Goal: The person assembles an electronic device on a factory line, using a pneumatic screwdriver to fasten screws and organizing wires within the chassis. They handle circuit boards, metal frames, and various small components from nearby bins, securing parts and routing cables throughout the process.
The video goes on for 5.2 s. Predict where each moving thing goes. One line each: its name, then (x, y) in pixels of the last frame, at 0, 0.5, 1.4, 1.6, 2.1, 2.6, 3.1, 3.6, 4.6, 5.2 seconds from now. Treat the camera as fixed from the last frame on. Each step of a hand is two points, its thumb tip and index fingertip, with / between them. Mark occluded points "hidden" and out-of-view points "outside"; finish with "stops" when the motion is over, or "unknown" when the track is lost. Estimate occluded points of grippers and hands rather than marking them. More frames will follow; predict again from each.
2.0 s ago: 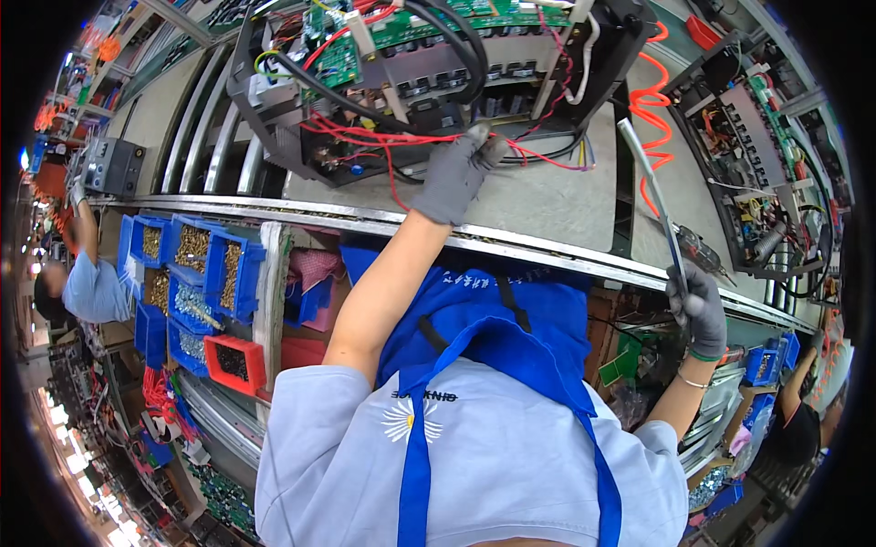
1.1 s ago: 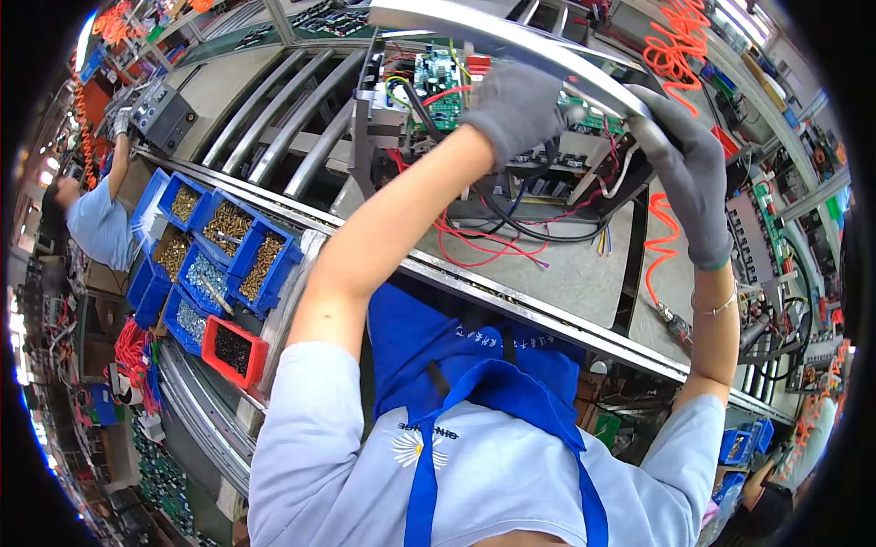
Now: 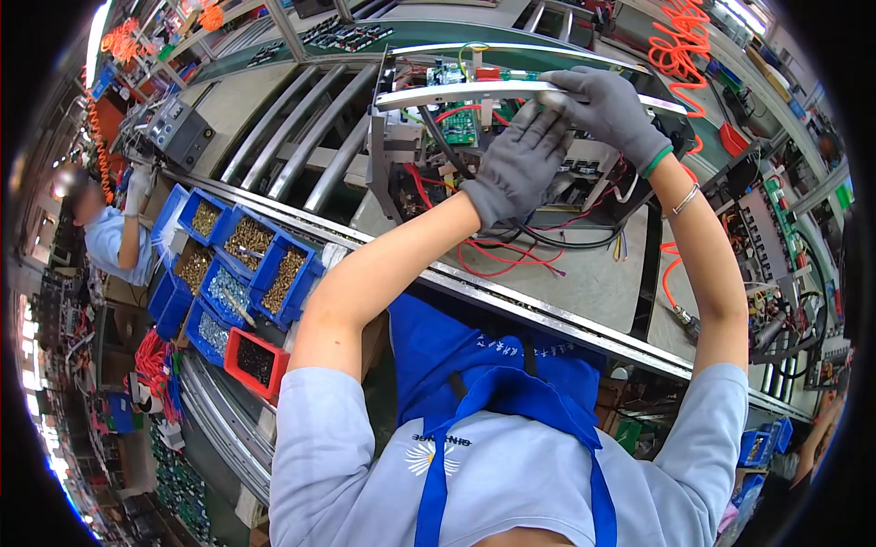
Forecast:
long silver metal bar: (527, 89) (516, 96) (508, 84) stops
left hand: (564, 175)/(568, 132) (559, 174)/(564, 133) (255, 245)/(249, 225) (258, 246)/(255, 230) (236, 232)/(237, 227) (204, 238)/(208, 232) (323, 55)/(340, 54) (509, 18)/(521, 22) (520, 29)/(529, 33) (534, 17)/(533, 48)
right hand: (547, 101)/(546, 79) (534, 103)/(533, 74) (565, 1)/(522, 5) (570, 3)/(529, 8) (568, 7)/(535, 11) (557, 11)/(526, 14) (541, 20)/(516, 14) (535, 21)/(523, 27) (624, 119)/(630, 106) (551, 44)/(551, 26)

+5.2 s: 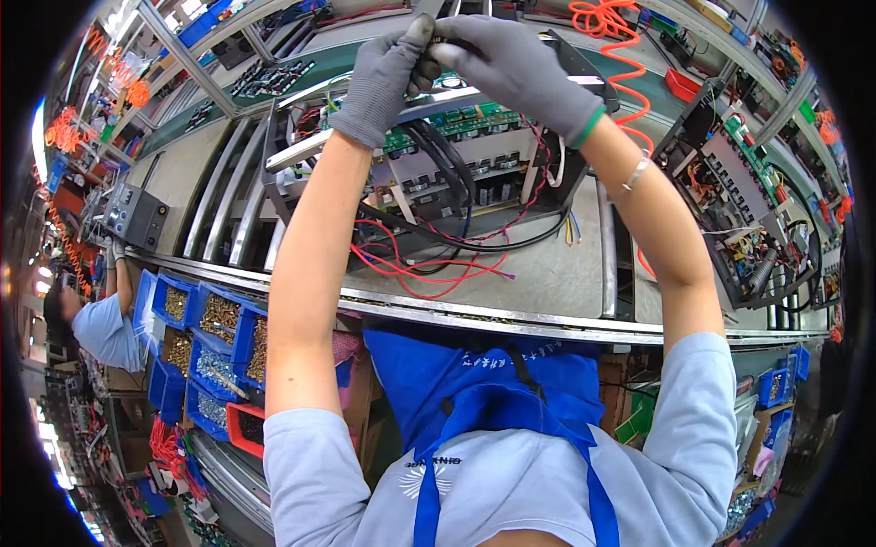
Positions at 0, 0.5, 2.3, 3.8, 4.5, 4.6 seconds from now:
pneumatic screwdriver with orange coiled hose: (712, 306) (712, 306) (712, 306) (589, 260) (612, 269) (665, 295)
left hand: (424, 24)/(435, 56) (377, 78)/(359, 61) (324, 185)/(327, 115) (246, 422)/(247, 416) (318, 345)/(339, 340) (399, 315)/(418, 306)
right hand: (450, 47)/(447, 26) (423, 51)/(427, 37) (528, 290)/(518, 263) (570, 250)/(569, 220) (579, 266)/(579, 231) (627, 293)/(634, 238)

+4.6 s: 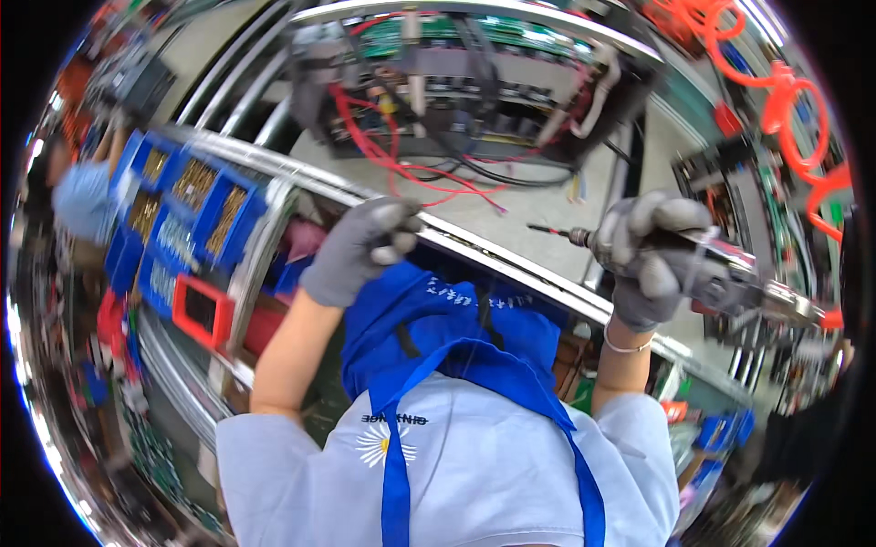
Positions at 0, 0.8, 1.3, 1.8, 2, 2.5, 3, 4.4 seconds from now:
pneumatic screwdriver with orange coiled hose: (691, 267) (709, 321) (830, 211) (757, 51) (748, 45) (706, 28) (695, 31) (682, 351)
left hand: (387, 205)/(409, 205) (513, 171)/(532, 193) (641, 92)/(622, 69) (644, 81)/(642, 59) (643, 80)/(643, 59) (646, 81)/(645, 57) (646, 83)/(647, 58) (420, 243)/(438, 229)
right hand: (641, 258)/(668, 204) (691, 344)/(758, 305) unknown

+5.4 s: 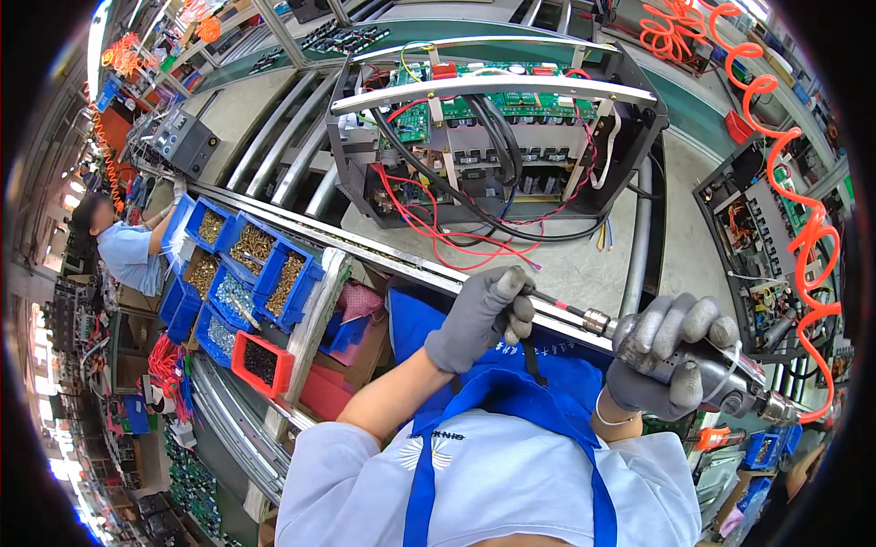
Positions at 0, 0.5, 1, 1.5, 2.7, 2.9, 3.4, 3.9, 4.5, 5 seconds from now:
long silver metal bar: (493, 83) (493, 83) (490, 81) (461, 87) (462, 82) (472, 84) (482, 88) (488, 82) (461, 85) (461, 85)
pneumatic screwdriver with orange coiled hose: (691, 366) (725, 387) (716, 293) (478, 26) (324, 25) (310, 12) (293, 19) outside (548, 322) (519, 308)
left hand: (514, 272)/(532, 292) (415, 38)/(406, 24) (362, 68)/(370, 59) (352, 103)/(357, 115) (359, 95)/(344, 76) (364, 100)/(359, 90) (373, 100)/(370, 97) (375, 98)/(360, 84) (523, 319)/(529, 294) (232, 384)/(208, 385)
right hand: (685, 377)/(729, 315) (744, 397)/(755, 366) (754, 338)/(753, 281) (423, 26)/outside outside outside outside/(257, 5) outside (528, 322)/(527, 299) (523, 312)/(510, 307)

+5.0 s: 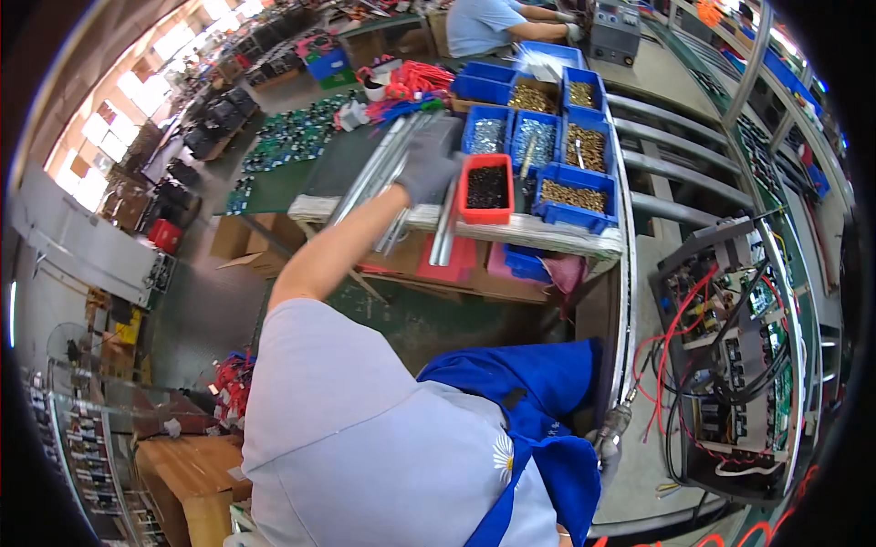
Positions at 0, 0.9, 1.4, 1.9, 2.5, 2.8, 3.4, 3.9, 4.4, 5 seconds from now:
pneumatic screwdriver with orange coiled hose: (609, 435) (614, 445) (616, 444) (611, 454) (618, 445) stops
left hand: (455, 164)/(440, 137) (500, 329)/(498, 318) (422, 356)/(413, 355) (396, 350)/(386, 351) (394, 362)/(383, 365) (414, 368)/(405, 368) (403, 370)/(395, 370) (459, 345)/(458, 340) (533, 142)/(538, 130) (531, 121)/(540, 120)
right hand: (609, 441)/(606, 425) (627, 447)/(608, 439) (627, 449)/(610, 439) (629, 454)/(608, 441) (634, 456)/(612, 438) (638, 452)/(616, 432) (637, 450)/(617, 431) (640, 453)/(619, 431) stops

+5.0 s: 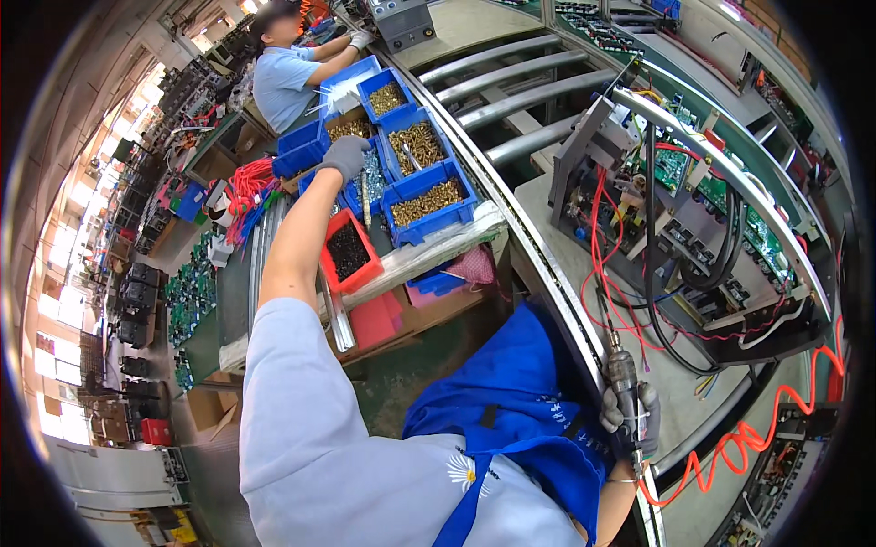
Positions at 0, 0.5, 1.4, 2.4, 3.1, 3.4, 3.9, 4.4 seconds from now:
pneumatic screwdriver with orange coiled hose: (626, 390) (623, 398) (743, 455) (756, 437) (761, 437) (741, 417) (755, 434) (764, 425)
left hand: (359, 152)/(368, 145) (352, 147)/(342, 141) (389, 47)/(409, 35) (803, 267)/(805, 265) (795, 255)/(800, 258) stops
right hand: (654, 383)/(616, 374) (645, 388)/(612, 378) (756, 481)/(747, 423) (765, 459)/(755, 407) (781, 447)/(762, 399) (746, 416)/(749, 387) (783, 428)/(767, 395) (795, 418)/(779, 385)

